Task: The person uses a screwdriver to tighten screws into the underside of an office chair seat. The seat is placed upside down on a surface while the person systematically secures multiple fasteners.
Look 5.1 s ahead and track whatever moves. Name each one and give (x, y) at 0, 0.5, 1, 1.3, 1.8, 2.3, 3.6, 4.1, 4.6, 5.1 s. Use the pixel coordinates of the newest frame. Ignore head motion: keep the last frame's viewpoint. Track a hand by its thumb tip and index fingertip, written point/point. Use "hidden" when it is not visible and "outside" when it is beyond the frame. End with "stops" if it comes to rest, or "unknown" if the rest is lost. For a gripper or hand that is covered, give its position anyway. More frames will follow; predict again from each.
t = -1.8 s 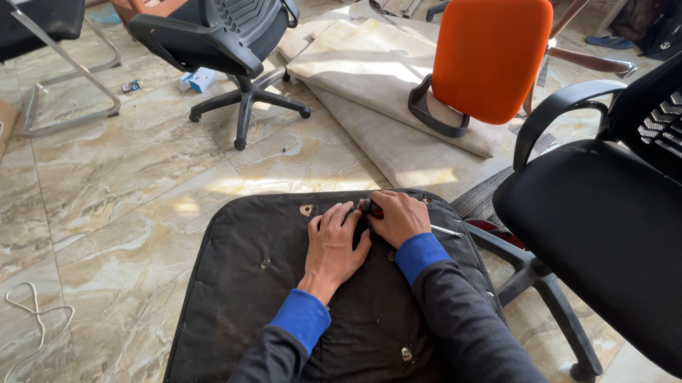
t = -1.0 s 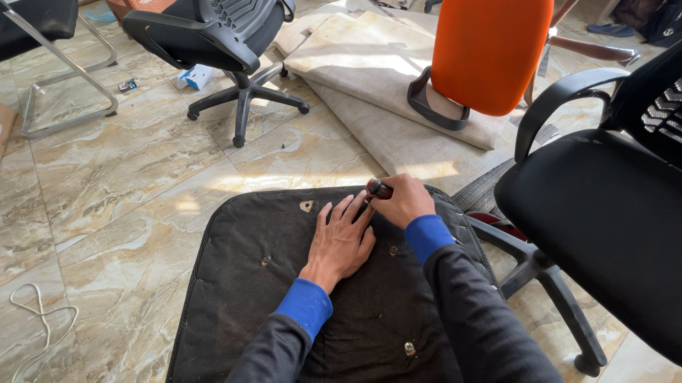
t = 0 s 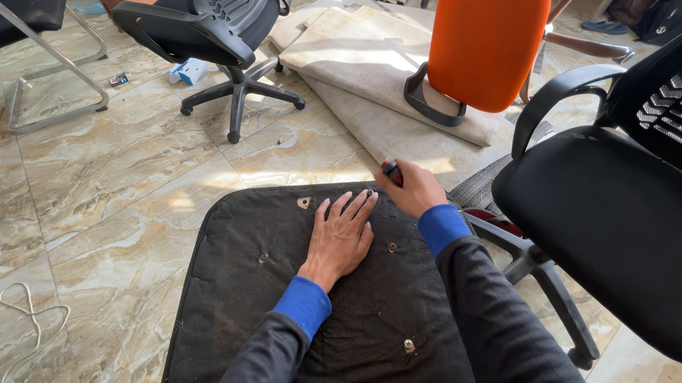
red and black screwdriver: (394, 176) (406, 136) (395, 145) (390, 146) (379, 148) (380, 148) (385, 149) (384, 147) (383, 143) (385, 139)
right hand: (374, 176)/(390, 177) (399, 132)/(419, 92) (384, 144)/(406, 111) (377, 145)/(398, 114) (372, 148)/(380, 109) (368, 154)/(379, 111) (372, 151)/(389, 111) (380, 151)/(391, 110) (378, 148)/(386, 103) (380, 140)/(387, 100)

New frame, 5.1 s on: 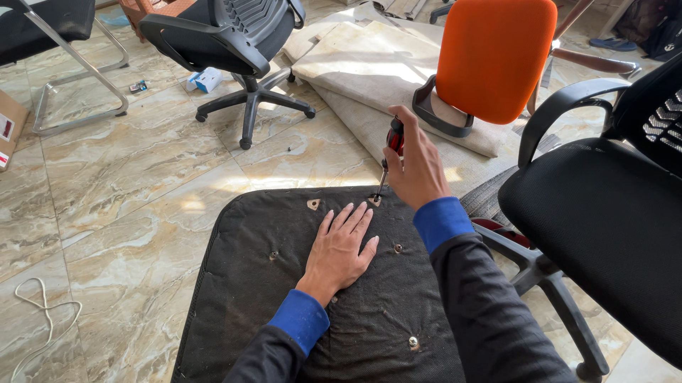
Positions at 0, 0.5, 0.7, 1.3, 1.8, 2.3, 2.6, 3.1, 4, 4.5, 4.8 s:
red and black screwdriver: (392, 148) (387, 150) (390, 148) (374, 154) (373, 152) (375, 145) (372, 153) (382, 150) (398, 152) (388, 153) (387, 152)
right hand: (387, 148)/(394, 111) (378, 154)/(386, 116) (383, 150)/(387, 111) (358, 156)/(359, 123) (357, 153)/(363, 125) (364, 140)/(368, 115) (353, 158)/(361, 127) (363, 148)/(374, 119) (386, 150)/(394, 122) (387, 140)/(388, 115) (373, 148)/(384, 124)

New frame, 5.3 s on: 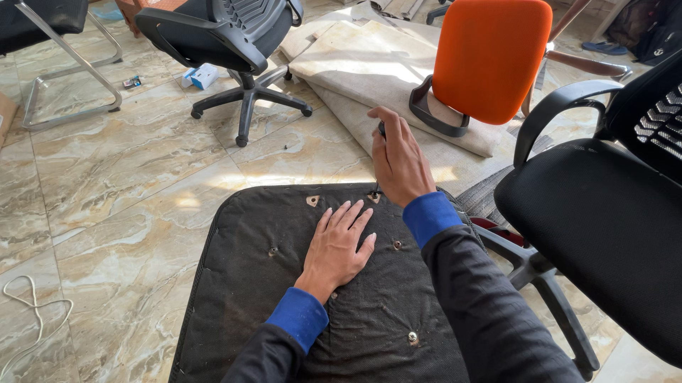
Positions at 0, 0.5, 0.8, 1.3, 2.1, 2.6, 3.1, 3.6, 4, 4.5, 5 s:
red and black screwdriver: (382, 134) (378, 137) (379, 136) (381, 135) (385, 142) (378, 149) (377, 151) (383, 142) (378, 134) (378, 135) (380, 144)
right hand: (374, 132)/(372, 109) (368, 137)/(368, 107) (373, 139)/(374, 111) (374, 136)/(376, 105) (377, 142)/(383, 102) (369, 154)/(371, 122) (365, 154)/(375, 127) (375, 148)/(381, 115) (371, 134)/(374, 113) (372, 139)/(375, 107) (370, 146)/(378, 117)

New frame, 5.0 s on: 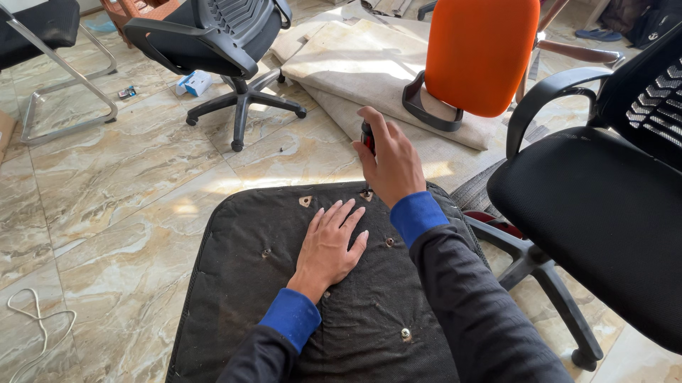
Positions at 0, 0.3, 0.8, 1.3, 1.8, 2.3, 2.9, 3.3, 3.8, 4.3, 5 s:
red and black screwdriver: (368, 143) (368, 134) (371, 145) (364, 149) (366, 145) (379, 139) (385, 147) (367, 145) (355, 135) (362, 132) (369, 136)
left hand: (365, 235)/(360, 208) (366, 234)/(360, 208) (366, 235)/(360, 208) (366, 235)/(361, 208) (383, 247)/(366, 207) stops
right hand: (358, 144)/(364, 115) (363, 135)/(364, 101) (360, 146)/(365, 117) (350, 151)/(357, 126) (351, 140)/(360, 116) (379, 139)/(381, 99) (375, 143)/(386, 108) (358, 151)/(360, 127) (353, 143)/(350, 106) (356, 135)/(357, 105) (362, 135)/(367, 105)

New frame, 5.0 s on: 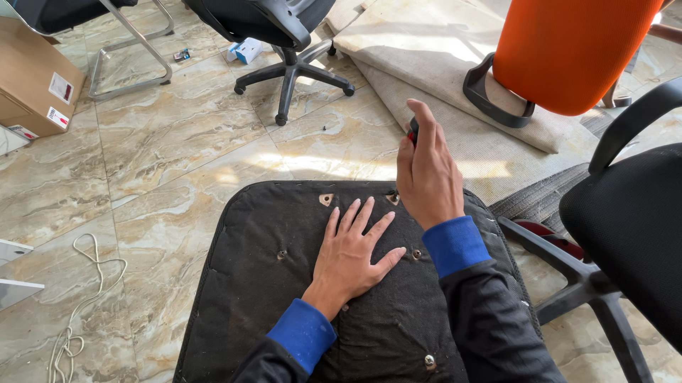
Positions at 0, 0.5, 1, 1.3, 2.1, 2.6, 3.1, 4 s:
red and black screwdriver: (411, 137) (409, 155) (416, 164) (415, 155) (424, 150) (405, 149) (417, 142) (420, 148)
right hand: (404, 135)/(414, 101) (399, 154)/(417, 116) (400, 163)/(423, 130) (408, 152)/(426, 114) (413, 150)/(439, 106) (389, 149)/(407, 112) (410, 137)/(423, 107) (413, 149)/(429, 113)

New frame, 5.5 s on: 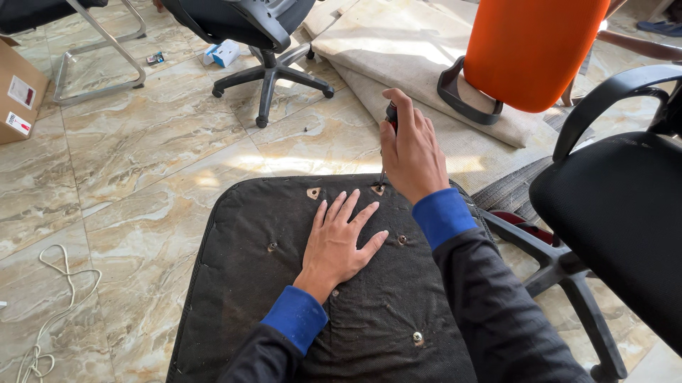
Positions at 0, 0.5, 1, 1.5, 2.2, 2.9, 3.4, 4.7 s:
red and black screwdriver: (390, 123) (402, 135) (399, 144) (396, 138) (381, 150) (384, 141) (392, 141) (388, 146)
right hand: (383, 123)/(388, 92) (395, 137)/(407, 95) (388, 147)/(405, 113) (387, 135)/(402, 99) (364, 147)/(379, 119) (376, 145)/(383, 104) (379, 138)/(395, 108) (376, 145)/(391, 111)

